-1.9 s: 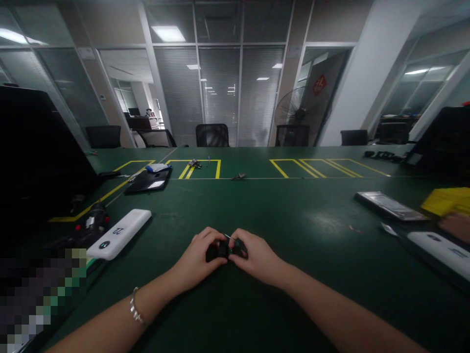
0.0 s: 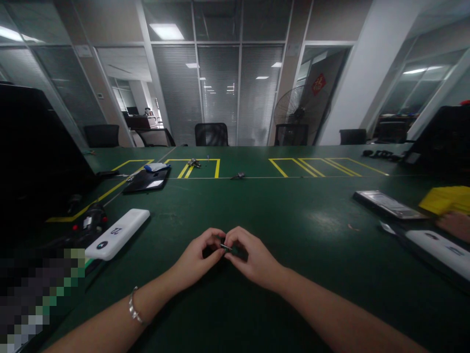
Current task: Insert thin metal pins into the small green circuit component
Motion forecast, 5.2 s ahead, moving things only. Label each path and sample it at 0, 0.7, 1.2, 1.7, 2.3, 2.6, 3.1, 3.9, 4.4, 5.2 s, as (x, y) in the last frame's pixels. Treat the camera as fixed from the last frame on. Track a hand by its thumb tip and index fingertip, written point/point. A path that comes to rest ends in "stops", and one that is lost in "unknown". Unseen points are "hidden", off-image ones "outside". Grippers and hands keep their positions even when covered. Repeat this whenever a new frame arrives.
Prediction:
small black and green circuit component: (222, 244) (223, 242) (223, 236) (220, 234) (219, 234) (217, 237) stops
thin metal-tipped tool with dark handle: (233, 251) (236, 243) (235, 239) (232, 241) stops
left hand: (225, 251)/(229, 238) (225, 250)/(230, 242) (223, 243)/(227, 231) (219, 236)/(224, 226) (218, 235)/(223, 230) (219, 241)/(225, 233) (218, 239)/(225, 235) (219, 242)/(226, 237) stops
right hand: (231, 256)/(228, 251) (234, 249)/(231, 245) (233, 247)/(230, 240) (232, 246)/(224, 241) (232, 246)/(224, 239) (232, 245)/(224, 239) (233, 246)/(225, 241) (233, 248)/(224, 243) stops

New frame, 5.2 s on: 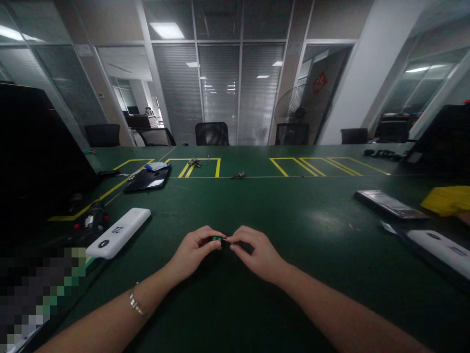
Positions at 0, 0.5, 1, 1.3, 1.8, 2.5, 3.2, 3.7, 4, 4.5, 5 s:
left hand: (221, 243)/(227, 239) (222, 243)/(228, 237) (222, 246)/(227, 235) (225, 245)/(232, 235) (217, 235)/(217, 226) (214, 234)/(215, 224) (217, 233)/(216, 223) (216, 231)/(214, 227) (216, 233)/(216, 227) (216, 231)/(216, 228) (218, 236)/(218, 229)

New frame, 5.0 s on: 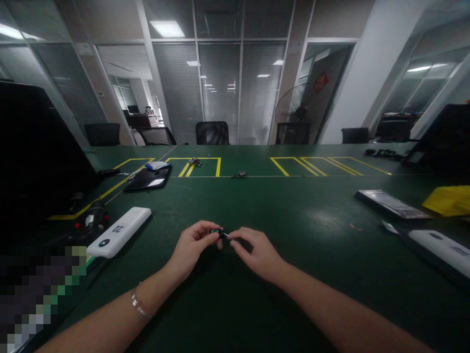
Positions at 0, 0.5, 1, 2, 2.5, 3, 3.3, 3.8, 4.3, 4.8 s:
left hand: (220, 235)/(220, 229) (220, 238)/(221, 232) (220, 238)/(221, 233) (222, 242)/(223, 235) (220, 235)/(223, 232) (222, 237)/(226, 234) (223, 243)/(229, 239) (220, 237)/(224, 233) (218, 234)/(215, 220) (216, 230)/(221, 224)

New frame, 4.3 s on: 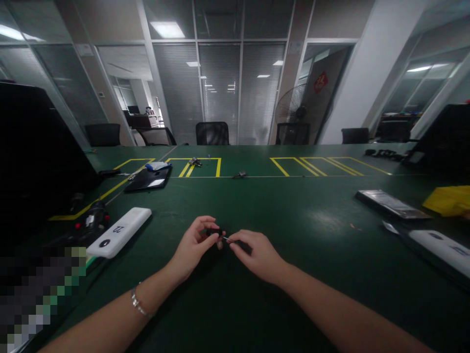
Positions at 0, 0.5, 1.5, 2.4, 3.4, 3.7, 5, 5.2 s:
left hand: (218, 235)/(215, 221) (216, 230)/(221, 225) (221, 236)/(226, 227) (219, 234)/(225, 228) stops

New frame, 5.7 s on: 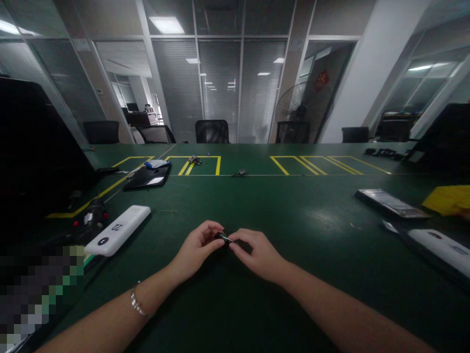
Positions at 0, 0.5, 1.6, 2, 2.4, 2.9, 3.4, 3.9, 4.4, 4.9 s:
left hand: (224, 242)/(224, 232) (221, 239)/(226, 235) (218, 234)/(219, 229) (219, 236)/(220, 231) stops

